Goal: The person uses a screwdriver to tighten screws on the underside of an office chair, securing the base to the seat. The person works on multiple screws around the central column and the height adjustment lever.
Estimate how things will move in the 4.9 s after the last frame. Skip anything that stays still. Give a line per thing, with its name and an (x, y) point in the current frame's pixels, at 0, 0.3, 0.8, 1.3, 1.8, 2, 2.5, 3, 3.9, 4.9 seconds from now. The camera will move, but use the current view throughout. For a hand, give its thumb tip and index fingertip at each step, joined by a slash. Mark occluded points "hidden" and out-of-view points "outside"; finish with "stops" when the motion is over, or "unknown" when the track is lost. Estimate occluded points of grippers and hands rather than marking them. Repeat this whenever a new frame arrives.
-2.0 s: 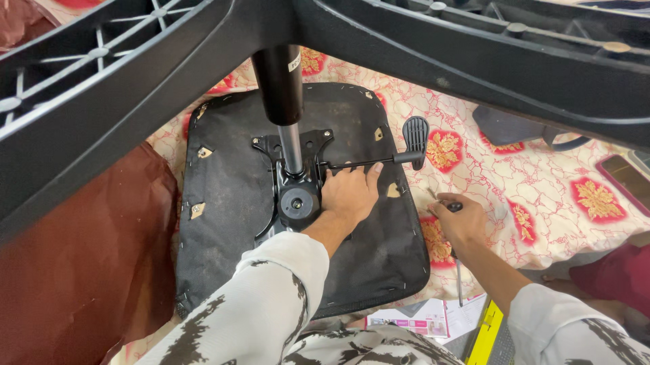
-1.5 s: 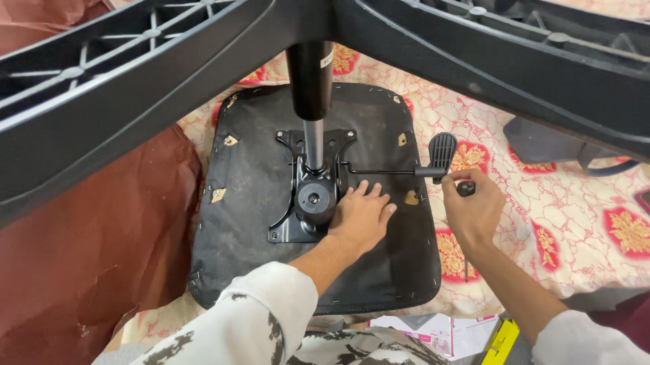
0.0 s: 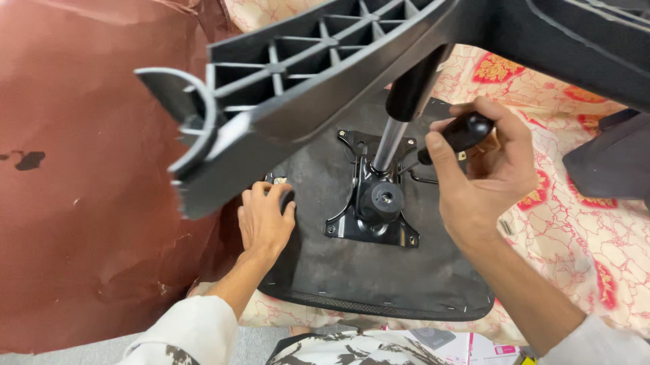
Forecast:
black-handled screwdriver: (447, 143) (316, 165) (276, 138) (278, 135) (264, 129) (264, 124) (251, 127) (249, 128) (239, 128) (232, 132)
left hand: (291, 206)/(286, 190) (270, 197)/(270, 179) (268, 192)/(269, 173) (280, 186)/(273, 182) (282, 180)/(273, 179) (280, 178)/(272, 178) (278, 178)/(271, 181) (277, 181)/(270, 182) (274, 177)/(265, 178) (271, 177)/(264, 176)
right hand: (434, 141)/(480, 109) (316, 156)/(338, 137) (271, 135)/(276, 94) (272, 129)/(279, 93) (254, 130)/(256, 90) (254, 126)/(256, 87) (244, 127)/(246, 85) (246, 125)/(247, 79) (234, 120)/(238, 87) (228, 126)/(226, 94)

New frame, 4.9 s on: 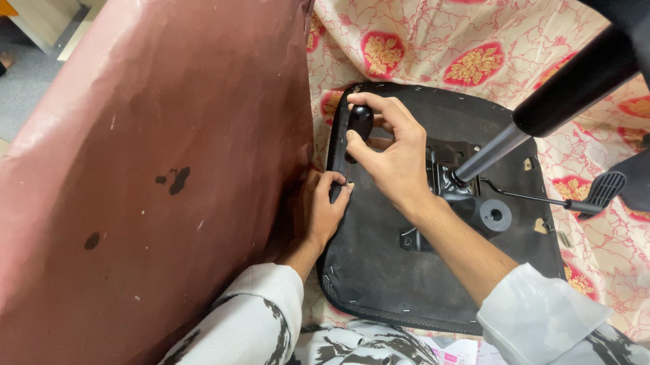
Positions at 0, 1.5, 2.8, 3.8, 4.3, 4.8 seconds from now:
black-handled screwdriver: (354, 143) (369, 145) (368, 150) (364, 149) (365, 152) (367, 145)
left hand: (352, 186)/(342, 183) (358, 194)/(344, 184) (361, 199)/(344, 181) (353, 190)/(346, 182) stops
right hand: (349, 135)/(354, 98) (364, 133)/(373, 96) (360, 134)/(385, 118) (369, 134)/(380, 117) (362, 133)/(385, 128) (375, 130)/(391, 118)

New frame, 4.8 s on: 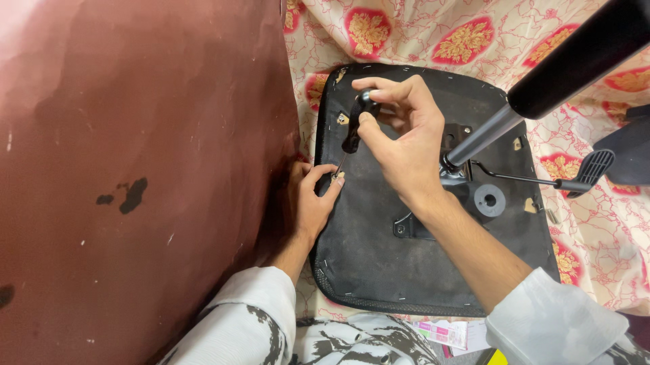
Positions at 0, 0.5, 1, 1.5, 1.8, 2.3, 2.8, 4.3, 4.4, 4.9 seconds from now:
right hand: (363, 116)/(380, 102) (345, 120)/(361, 91) (339, 118)/(347, 92) (347, 124)/(351, 100) (343, 115)/(360, 97) (351, 114)/(355, 87) (344, 114)/(350, 89) (336, 119)/(338, 88) (339, 118)/(342, 79) (341, 115)/(349, 83)

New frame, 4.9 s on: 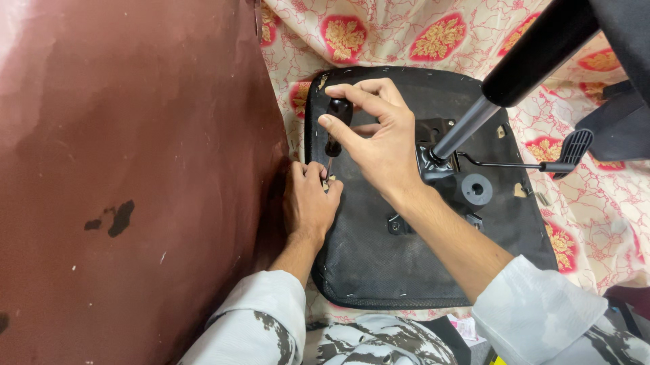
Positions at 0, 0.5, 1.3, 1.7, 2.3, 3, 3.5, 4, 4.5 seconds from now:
right hand: (322, 120)/(327, 89) (337, 120)/(335, 84) (343, 118)/(340, 77) (329, 118)/(330, 85) (321, 121)/(324, 91) (328, 120)/(323, 84) (332, 111)/(329, 80) (323, 117)/(324, 92) (342, 111)/(347, 75)

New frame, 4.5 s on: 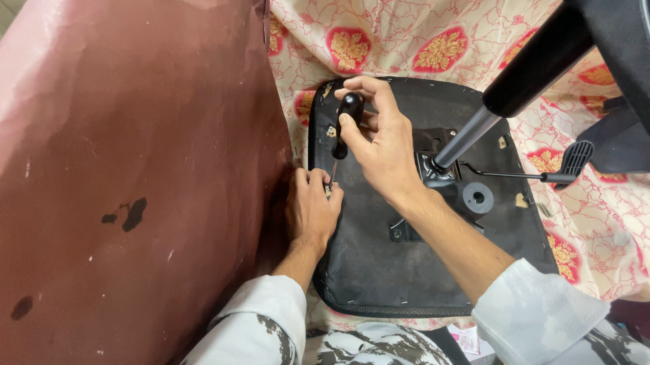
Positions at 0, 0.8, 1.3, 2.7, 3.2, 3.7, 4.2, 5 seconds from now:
black-handled screwdriver: (342, 139) (341, 144) (348, 145) (385, 144) (393, 223) stops
right hand: (345, 119)/(350, 85) (338, 128)/(344, 104) (338, 125)/(356, 109) (382, 110)/(407, 62) (365, 188)/(361, 167) stops

